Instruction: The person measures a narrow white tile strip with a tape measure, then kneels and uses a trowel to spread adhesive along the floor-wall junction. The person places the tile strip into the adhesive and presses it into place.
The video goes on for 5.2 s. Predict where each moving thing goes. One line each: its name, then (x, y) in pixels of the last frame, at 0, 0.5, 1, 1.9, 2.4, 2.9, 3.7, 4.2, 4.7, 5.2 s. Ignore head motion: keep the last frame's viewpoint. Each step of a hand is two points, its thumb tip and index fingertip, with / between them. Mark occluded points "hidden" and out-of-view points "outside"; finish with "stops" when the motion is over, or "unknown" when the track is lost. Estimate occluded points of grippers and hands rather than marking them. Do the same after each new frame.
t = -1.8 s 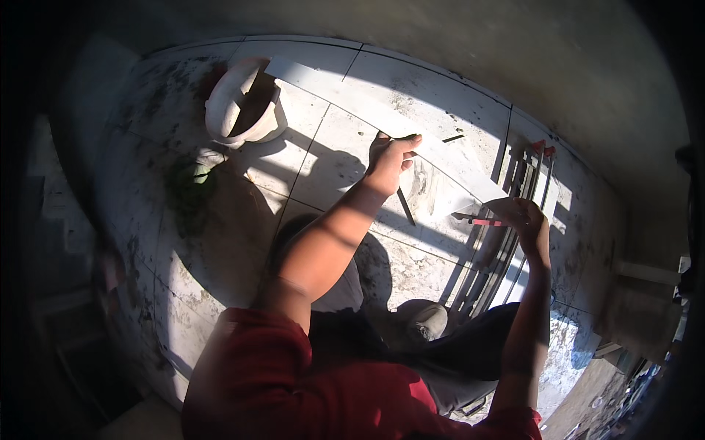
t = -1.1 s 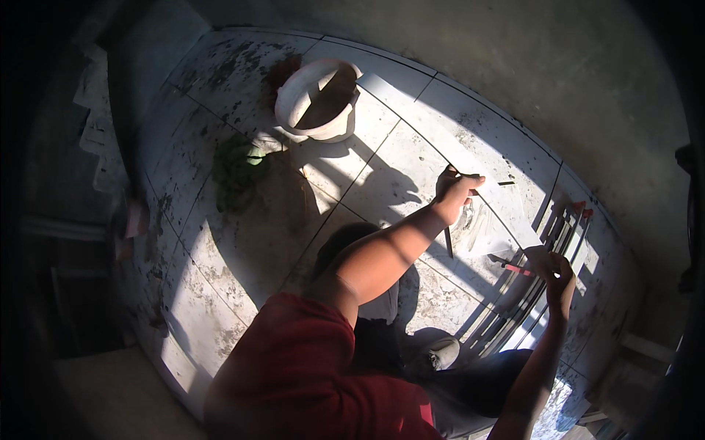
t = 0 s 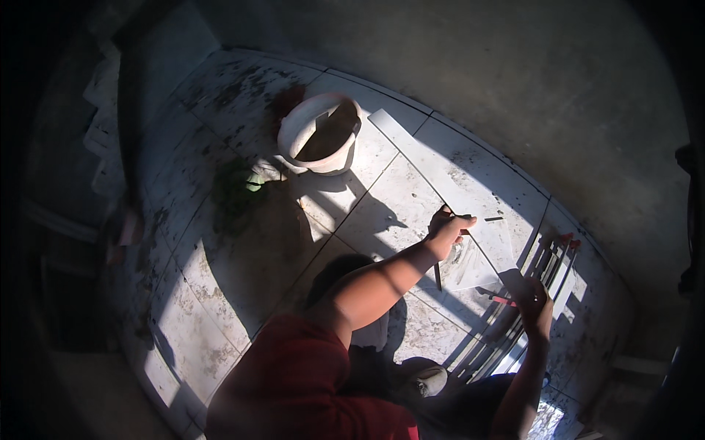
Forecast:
narrow white tile strip: (452, 196) (454, 197) (459, 199) (427, 203) (459, 210) (439, 225) (431, 226) (422, 228) (406, 220) (409, 212)
wide white tile piece: (559, 295) (559, 295) (559, 295) (559, 295) (584, 315) (564, 325) (556, 362) stops
left hand: (475, 221)/(463, 215) (478, 221)/(467, 216) (466, 204)/(459, 200) (437, 210)/(428, 191) (469, 229)/(463, 205) (443, 223)/(438, 209) (440, 235)/(418, 215) (430, 233)/(414, 209) (410, 214)/(409, 190) (402, 212)/(417, 198)
right hand: (517, 294)/(528, 280) (506, 302)/(516, 279) (499, 292)/(517, 274) (542, 365)/(546, 379) (531, 354)/(535, 362) (517, 369)/(506, 379) (524, 398)/(520, 400) (527, 392)/(520, 398) (534, 383)/(524, 388) (545, 380)/(555, 389)

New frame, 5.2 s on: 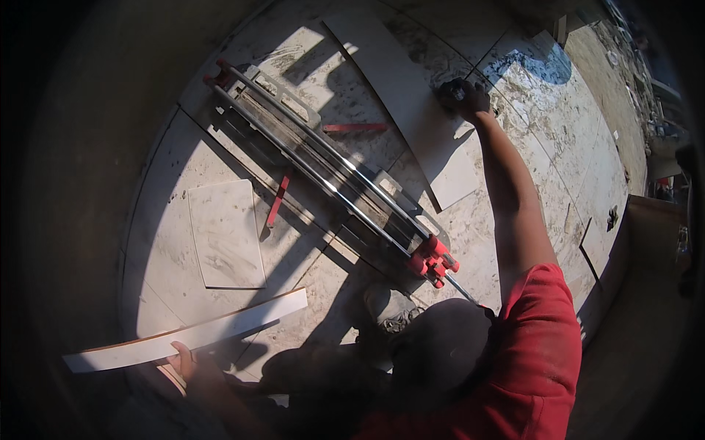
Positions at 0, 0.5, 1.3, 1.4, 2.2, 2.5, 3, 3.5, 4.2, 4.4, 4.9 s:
narrow white tile strip: (187, 339) (212, 384) hidden hidden hidden hidden hidden hidden hidden hidden hidden
black tape measure with green blade: (454, 95) (514, 173) hidden hidden hidden hidden hidden hidden hidden hidden hidden
left hand: (189, 346)/(173, 336) (209, 388)/(198, 372) unknown
right hand: (446, 95)/(467, 77) (509, 168)/(537, 174) unknown

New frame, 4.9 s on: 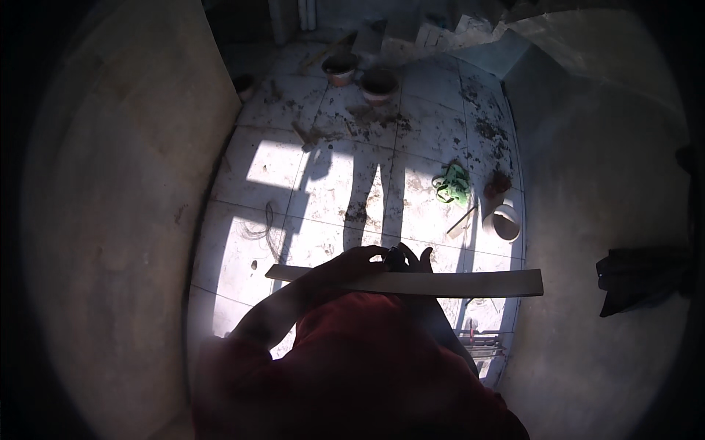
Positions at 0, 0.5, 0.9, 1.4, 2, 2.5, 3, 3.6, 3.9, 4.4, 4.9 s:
narrow white tile strip: (402, 284) (389, 288) (374, 254) (360, 250) (337, 235) (297, 212) (277, 206) (291, 210) (294, 212) (305, 220) (369, 174)
black tape measure with green blade: (398, 261) (378, 262) (349, 243) (330, 238) (310, 235) (303, 236) (285, 233) (293, 236) (294, 237) (304, 237) (351, 176)
left hand: (383, 269)/(390, 252) (374, 277)/(372, 277) (350, 255)/(350, 265) (328, 251)/(331, 260) (306, 249)/(315, 253) (283, 232)/(290, 253) (269, 235)/(276, 250) (272, 232)/(278, 246) (276, 229)/(282, 243) (281, 225)/(289, 239) (350, 173)/(351, 192)
right hand: (428, 249)/(396, 245) (413, 262)/(391, 255) (409, 307)/(407, 308) (467, 278)/(475, 287) (437, 325)/(438, 323) (405, 367)/(402, 365) (347, 401)/(344, 400) (346, 378)/(342, 376) (391, 335)/(388, 333) (411, 283)/(407, 281) (466, 245)/(457, 249)

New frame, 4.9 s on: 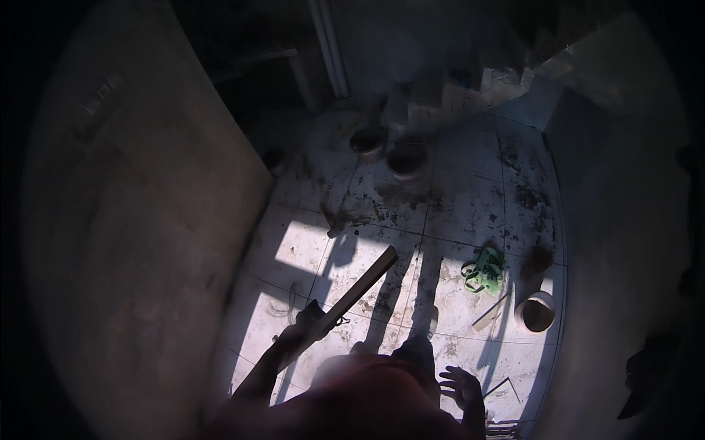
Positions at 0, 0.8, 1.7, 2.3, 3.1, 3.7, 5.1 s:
narrow white tile strip: (334, 315) (437, 269) (435, 239) (431, 249) (440, 274) (441, 257) (333, 158)
black tape measure with green blade: (314, 317) (407, 262) (414, 224) (406, 236) (424, 253) (430, 257) (464, 378)
left hand: (311, 316)/(315, 330) (406, 275)/(404, 283) (410, 236)/(409, 245) (405, 249)/(405, 258) (424, 265)/(422, 270) (424, 254)/(422, 259) (324, 158)/(322, 174)
right hand: (452, 375)/(445, 374) (431, 303)/(429, 300) (418, 286)/(419, 281) (442, 257)/(435, 259) (433, 235)/(419, 247) (430, 260)/(423, 263) (455, 355)/(453, 363)

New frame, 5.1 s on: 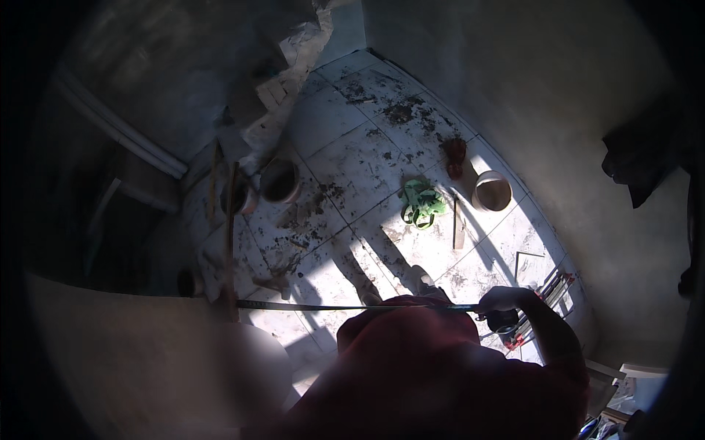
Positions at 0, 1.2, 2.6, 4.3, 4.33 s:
narrow white tile strip: (229, 275) (334, 208) (336, 121) (377, 82) (377, 81)
black tape measure with green blade: (501, 320) hidden (436, 205) (418, 91) (418, 91)
left hand: (223, 283)/(237, 298) (324, 199)/(331, 212) (326, 122)/(323, 125) (364, 81)/(364, 85) (364, 80)/(364, 84)
right hand: (479, 313)/(482, 317) (412, 229)/(415, 234) (437, 197)/(439, 192) (416, 86)/(417, 90) (415, 85)/(415, 90)

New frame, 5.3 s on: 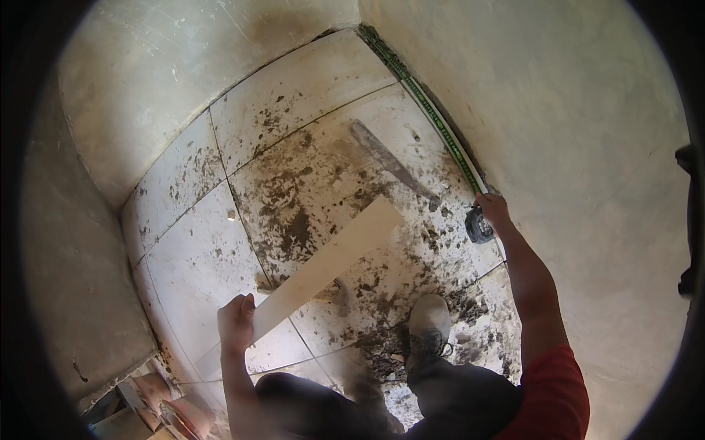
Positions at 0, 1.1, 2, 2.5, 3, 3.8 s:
narrow white tile strip: (297, 288) (297, 282) (296, 281) (295, 282) (294, 282) (288, 264)
black tape measure with green blade: (479, 224) (469, 216) (462, 218) stops
left hand: (251, 297)/(247, 313) (250, 289)/(245, 307) (248, 290)/(243, 307) (249, 290)/(242, 308) (249, 289)/(242, 308) (237, 282)/(241, 300)
right hand: (476, 194)/(476, 206) (470, 185)/(474, 193) stops

